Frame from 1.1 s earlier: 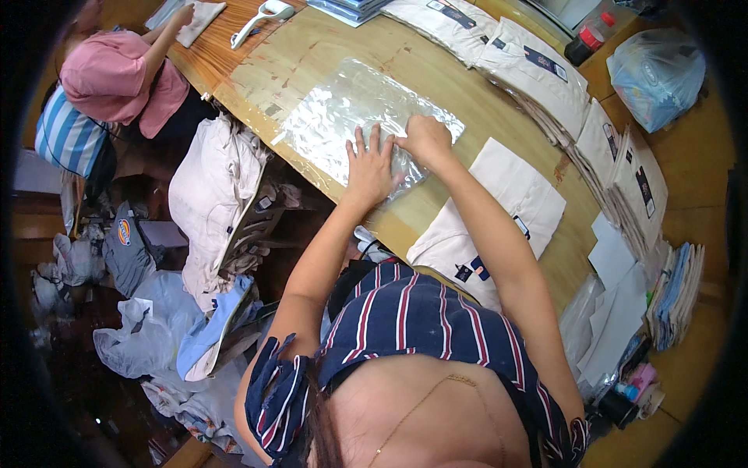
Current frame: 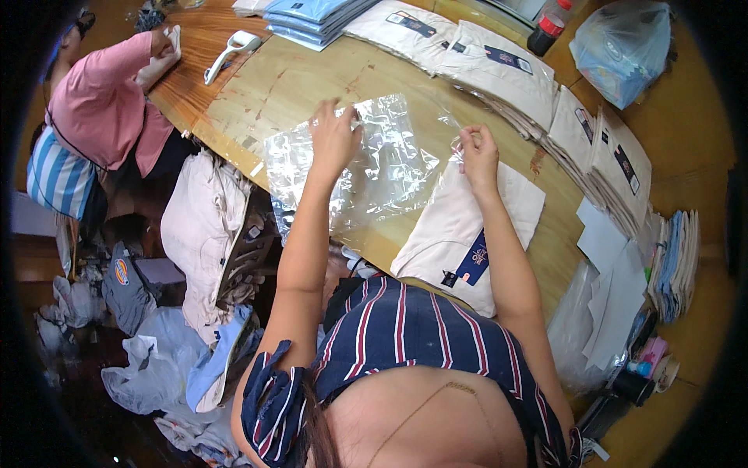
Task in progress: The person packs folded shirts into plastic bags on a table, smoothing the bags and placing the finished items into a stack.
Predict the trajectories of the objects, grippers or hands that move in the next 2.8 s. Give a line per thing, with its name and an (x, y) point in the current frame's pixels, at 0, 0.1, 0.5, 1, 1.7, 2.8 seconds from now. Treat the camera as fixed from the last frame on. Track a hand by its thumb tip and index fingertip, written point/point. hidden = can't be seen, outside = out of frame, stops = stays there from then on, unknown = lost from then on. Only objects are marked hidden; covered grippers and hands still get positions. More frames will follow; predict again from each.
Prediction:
clear plastic bag: (360, 167) (369, 161) (440, 145) (510, 66) (543, 106) (503, 153)
left hand: (363, 132)/(355, 118) (399, 113)/(394, 102) (439, 74)/(452, 60) (467, 2)/outside (477, 89)/(475, 85) (424, 183)/(425, 180)
right hand: (462, 133)/(462, 136) (462, 125)/(462, 127) (535, 145)/(540, 106) (599, 123)/(579, 101) (587, 178)/(590, 170) (524, 236)/(530, 232)

